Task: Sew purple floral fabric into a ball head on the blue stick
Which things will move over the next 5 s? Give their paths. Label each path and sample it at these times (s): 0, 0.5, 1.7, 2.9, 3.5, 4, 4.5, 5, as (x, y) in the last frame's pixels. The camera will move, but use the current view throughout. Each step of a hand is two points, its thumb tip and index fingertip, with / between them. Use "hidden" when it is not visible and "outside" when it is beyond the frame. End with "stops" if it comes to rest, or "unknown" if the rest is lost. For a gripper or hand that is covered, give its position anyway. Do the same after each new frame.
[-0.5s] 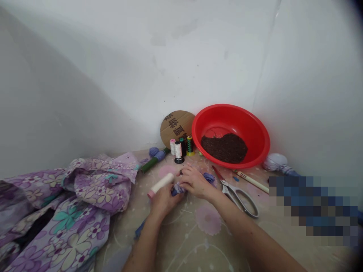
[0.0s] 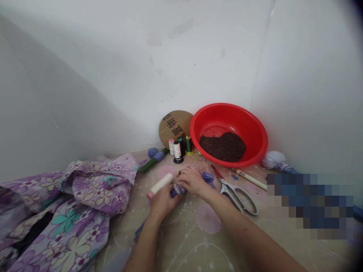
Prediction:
right hand: (178, 183)/(177, 184) (175, 180)/(175, 182) (174, 176)/(177, 175) (189, 176)/(186, 172) (190, 186)/(186, 190) (189, 188)/(188, 193) (189, 189)/(189, 193) (189, 191)/(190, 196)

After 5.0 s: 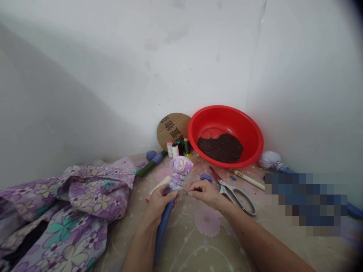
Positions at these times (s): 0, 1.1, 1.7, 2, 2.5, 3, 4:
blue stick with purple floral fabric ball head: (172, 198) (176, 200) stops
sewing needle: (184, 190) hidden hidden (188, 214) stops
left hand: (180, 192)/(176, 192) (181, 204)/(182, 197) (187, 206)/(184, 196) (184, 198)/(184, 198) (182, 197)/(183, 197) (180, 202)/(183, 197) (180, 198)/(184, 197)

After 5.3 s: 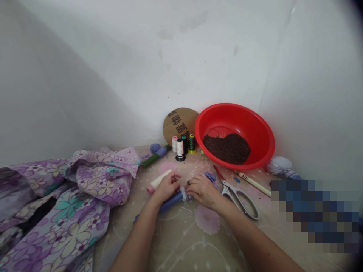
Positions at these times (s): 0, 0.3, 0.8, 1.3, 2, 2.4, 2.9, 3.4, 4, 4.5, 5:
left hand: (181, 184)/(181, 179) (177, 188)/(182, 187) (178, 187)/(179, 191) (176, 181)/(179, 181) (178, 179)/(177, 170) (179, 177)/(177, 169) (178, 178)/(178, 168) (183, 181)/(182, 191) (181, 180)/(184, 185) (182, 180)/(184, 185) (183, 181)/(183, 189)
right hand: (187, 192)/(187, 194) (187, 192)/(187, 194) (189, 193)/(188, 195) (189, 194)/(189, 196) (188, 194)/(187, 196) (185, 187)/(186, 188) (181, 180)/(182, 183) (184, 175)/(183, 178) (199, 201)/(200, 205) (197, 191)/(197, 193) (186, 184)/(187, 185)

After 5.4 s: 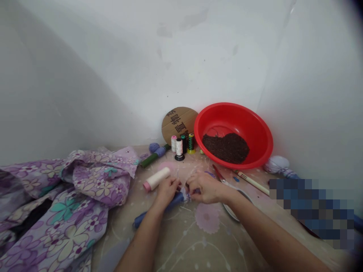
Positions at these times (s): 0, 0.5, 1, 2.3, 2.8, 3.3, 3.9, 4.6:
blue stick with purple floral fabric ball head: (178, 199) (178, 199) (173, 191) (179, 195) stops
left hand: (180, 179)/(181, 186) (185, 185)/(183, 193) (180, 177)/(182, 182) (184, 184)/(181, 191) (183, 183)/(179, 193) (182, 183)/(180, 191) (179, 183)/(179, 189) (180, 181)/(180, 188)
right hand: (194, 197)/(192, 200) (198, 217)/(195, 219) (198, 206)/(198, 210) (187, 183)/(188, 183) (185, 179)/(185, 181) stops

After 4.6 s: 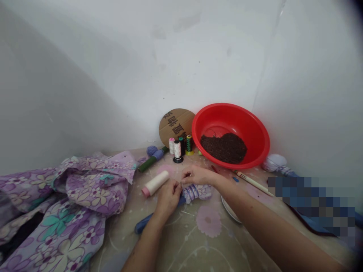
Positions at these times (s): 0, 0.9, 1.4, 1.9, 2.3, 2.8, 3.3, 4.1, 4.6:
blue stick with purple floral fabric ball head: (179, 199) (179, 193) (168, 185) (169, 189) (167, 189) (168, 189) (169, 192) (177, 195) (176, 194)
small bundle of purple yarn: hidden (214, 176) (205, 178) (207, 166) (199, 164) (189, 162) stops
sewing needle: hidden hidden hidden hidden hidden hidden (189, 198) (191, 190) (193, 188)
left hand: (180, 185)/(180, 192) (194, 196)/(189, 194) (178, 182)/(175, 189) (177, 178)/(174, 186) (177, 180)/(175, 186) (179, 182)/(175, 188) (182, 192)/(178, 192) (188, 193)/(184, 193) (185, 193)/(184, 193)
right hand: (183, 182)/(184, 185) (238, 146)/(235, 143) (208, 175)/(207, 172) (211, 166)/(207, 167) (203, 174)/(203, 174) (191, 214)/(189, 210) (199, 209)/(192, 206) (193, 193)/(193, 192) (196, 187)/(197, 187)

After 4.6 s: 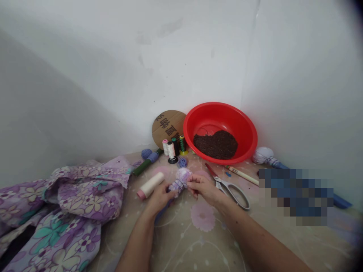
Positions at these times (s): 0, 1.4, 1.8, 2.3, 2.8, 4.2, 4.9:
right hand: (188, 185)/(190, 185) (186, 192)/(180, 190) (186, 195)/(180, 191) (187, 195)/(180, 190) (187, 193)/(181, 190) (185, 193)/(183, 195) (187, 193)/(186, 192)

